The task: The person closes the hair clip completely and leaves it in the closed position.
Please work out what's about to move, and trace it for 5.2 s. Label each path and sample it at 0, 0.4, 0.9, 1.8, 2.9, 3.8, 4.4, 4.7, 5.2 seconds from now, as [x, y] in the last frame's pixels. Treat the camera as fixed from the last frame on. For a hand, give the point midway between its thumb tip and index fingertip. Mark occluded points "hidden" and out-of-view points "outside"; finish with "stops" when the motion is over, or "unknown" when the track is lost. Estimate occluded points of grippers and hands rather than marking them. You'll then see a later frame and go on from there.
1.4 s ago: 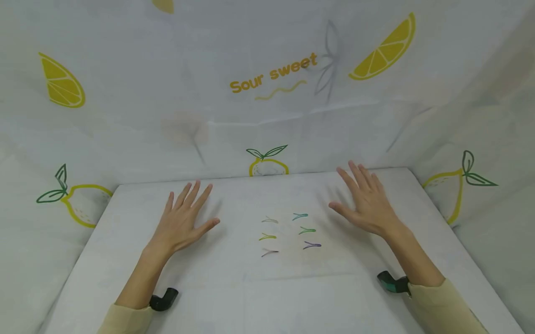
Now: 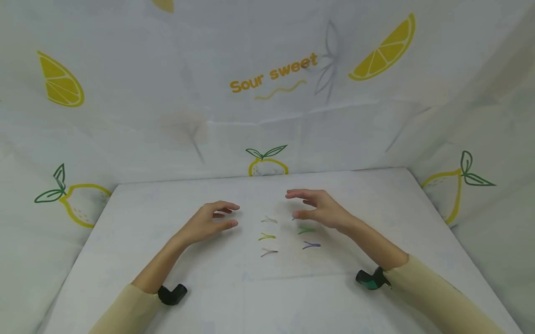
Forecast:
white snap hair clip: [269, 220] [269, 220] [269, 220] [269, 220] [267, 219] [265, 205] stops
left hand: [243, 217] [253, 219] [258, 214] [269, 219] [270, 222] [265, 209] stops
right hand: [296, 208] [289, 210] [282, 213] [281, 220] [280, 220] [277, 207] stops

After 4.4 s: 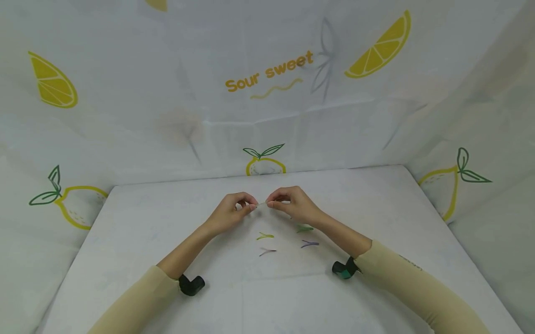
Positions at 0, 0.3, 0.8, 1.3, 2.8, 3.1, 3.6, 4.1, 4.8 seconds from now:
white snap hair clip: [262, 204] [261, 204] [260, 204] [261, 204] [260, 207] [260, 209] [262, 219] stops
left hand: [262, 208] [262, 208] [261, 207] [261, 206] [260, 211] [260, 213] [262, 222] stops
right hand: [274, 205] [274, 205] [273, 206] [273, 205] [270, 208] [271, 211] [274, 222] stops

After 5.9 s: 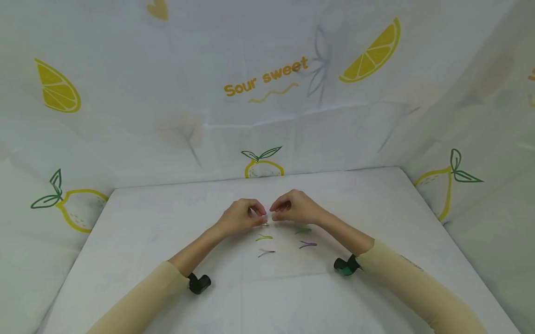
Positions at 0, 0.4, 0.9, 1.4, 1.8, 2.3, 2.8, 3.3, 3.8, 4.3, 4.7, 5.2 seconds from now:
light blue snap hair clip: hidden hidden [294, 217] [294, 217] [294, 216] [294, 217] [294, 210] [294, 205] stops
left hand: [272, 220] [281, 218] [290, 217] [294, 218] [297, 219] [297, 219] [296, 213] [296, 208] stops
right hand: [279, 217] [287, 213] [299, 213] [304, 215] [306, 217] [306, 217] [306, 211] [306, 206] stops

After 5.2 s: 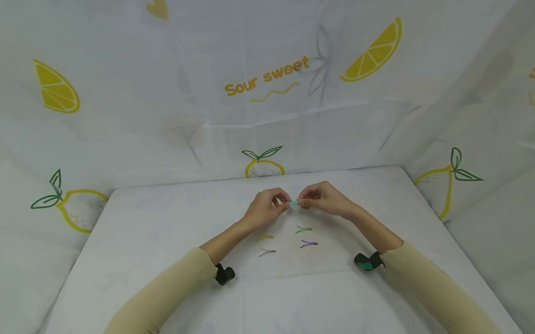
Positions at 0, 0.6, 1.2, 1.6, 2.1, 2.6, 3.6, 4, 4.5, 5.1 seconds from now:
light blue snap hair clip: [293, 202] [293, 203] [293, 202] [294, 205] [294, 208] [294, 212] [295, 216] stops
left hand: [296, 205] [296, 207] [296, 207] [296, 210] [296, 213] [295, 217] stops
right hand: [306, 204] [304, 203] [306, 204] [307, 207] [307, 210] [307, 215] stops

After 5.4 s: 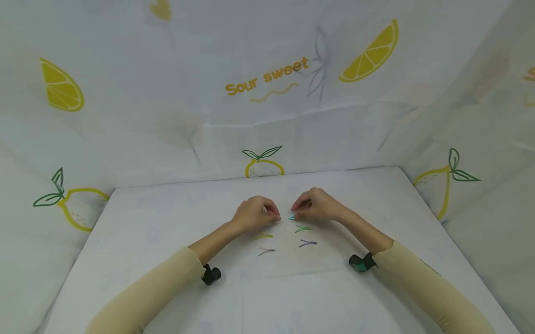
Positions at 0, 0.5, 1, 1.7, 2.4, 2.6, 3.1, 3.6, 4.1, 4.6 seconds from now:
yellow snap hair clip: [265, 236] [265, 236] [265, 236] [264, 235] [264, 235] [264, 233] [262, 225] stops
left hand: [285, 219] [271, 228] [263, 237] [265, 239] [264, 238] [263, 237] [261, 230] [260, 227] stops
right hand: [301, 216] [288, 223] [278, 233] [276, 238] [276, 236] [276, 234] [274, 228] stops

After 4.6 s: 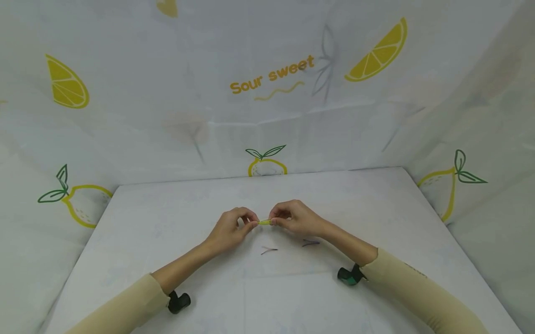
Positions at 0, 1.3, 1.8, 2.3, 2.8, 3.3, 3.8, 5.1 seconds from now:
yellow snap hair clip: [264, 223] [265, 221] [265, 223] [264, 224] [264, 231] [266, 234] stops
left hand: [264, 224] [265, 226] [264, 228] [263, 231] [262, 234] stops
right hand: [277, 224] [275, 225] [275, 226] [276, 228] [277, 234] stops

